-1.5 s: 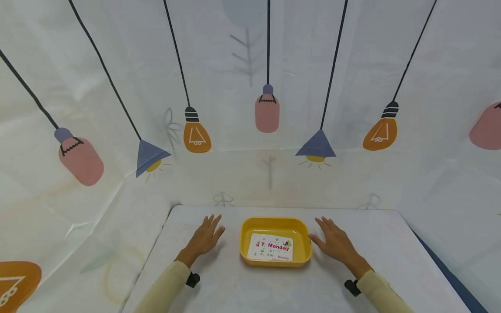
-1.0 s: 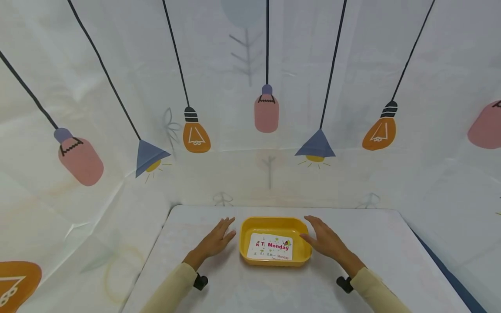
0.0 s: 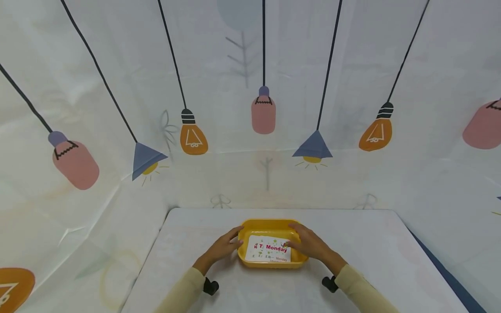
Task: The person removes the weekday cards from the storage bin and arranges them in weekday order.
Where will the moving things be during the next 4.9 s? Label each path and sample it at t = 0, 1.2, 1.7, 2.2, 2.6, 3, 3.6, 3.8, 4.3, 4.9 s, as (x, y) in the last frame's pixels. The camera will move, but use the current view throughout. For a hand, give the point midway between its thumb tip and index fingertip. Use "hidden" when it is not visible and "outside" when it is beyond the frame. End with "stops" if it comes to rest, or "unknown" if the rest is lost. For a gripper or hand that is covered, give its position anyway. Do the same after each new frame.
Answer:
right hand: (288, 238) (284, 236) (280, 236) (275, 238) (274, 239) stops

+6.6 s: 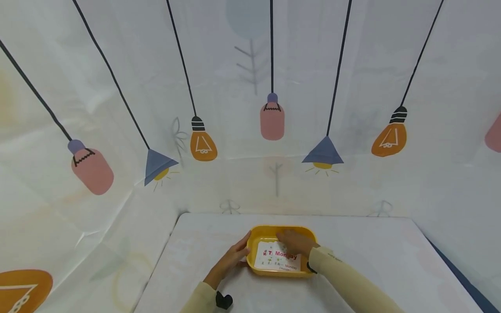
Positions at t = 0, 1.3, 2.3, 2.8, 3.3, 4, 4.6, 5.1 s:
white Monday card: (287, 258) (295, 243) (333, 230) stops
right hand: (285, 250) (297, 231) (336, 218) (342, 221) (341, 220) (338, 221) (334, 230) (332, 233)

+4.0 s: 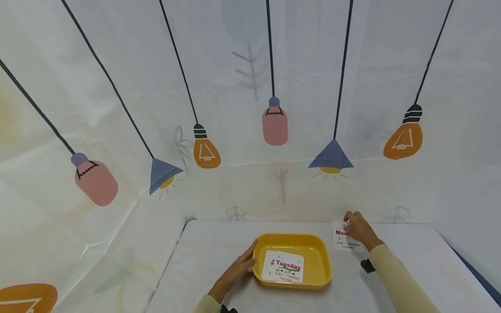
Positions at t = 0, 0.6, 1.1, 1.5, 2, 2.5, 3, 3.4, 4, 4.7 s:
right hand: (350, 228) (346, 238) (343, 241) (343, 243) (333, 232) (313, 233) (299, 237) (293, 240) (289, 244) (286, 247)

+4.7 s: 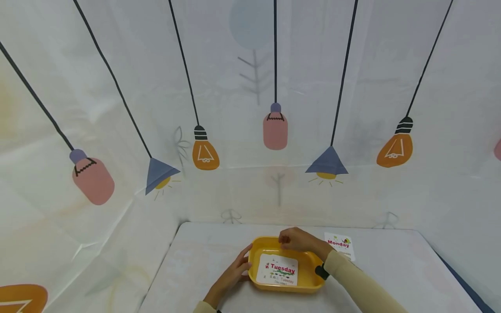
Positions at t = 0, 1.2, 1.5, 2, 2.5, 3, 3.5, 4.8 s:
white Tuesday card: (279, 270) (279, 270) (279, 270) (280, 271) (280, 271) (280, 270) (280, 269) (286, 261)
right hand: (282, 250) (279, 261) (279, 262) (283, 271) (283, 272) (284, 271) (284, 264) (288, 255)

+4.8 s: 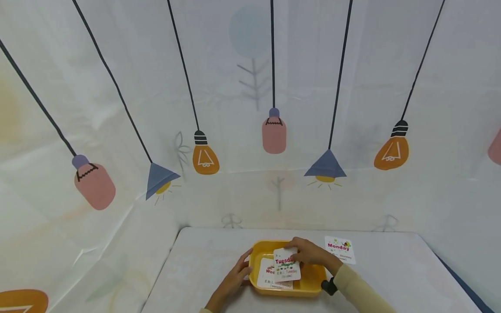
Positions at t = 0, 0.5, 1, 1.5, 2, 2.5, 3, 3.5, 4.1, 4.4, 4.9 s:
white Tuesday card: (287, 264) (288, 263) (293, 260) (303, 254) (323, 245) (347, 239) (363, 244) (368, 249) (368, 251) stops
right hand: (288, 258) (292, 256) (297, 252) (310, 245) (331, 238) (357, 233) (376, 236) (379, 241) (377, 246) (378, 248) (376, 252)

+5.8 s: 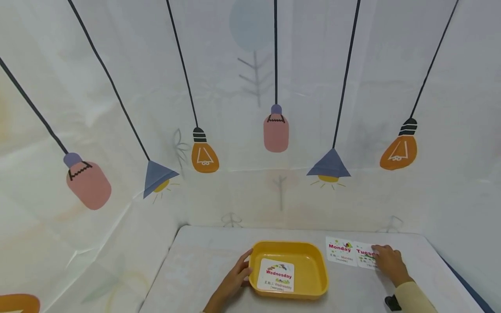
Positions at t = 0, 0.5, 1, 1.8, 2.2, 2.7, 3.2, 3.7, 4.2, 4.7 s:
right hand: (381, 256) (383, 256) (385, 255) (395, 265) (399, 278) (383, 273) (345, 264) (319, 259) (301, 262) (289, 263)

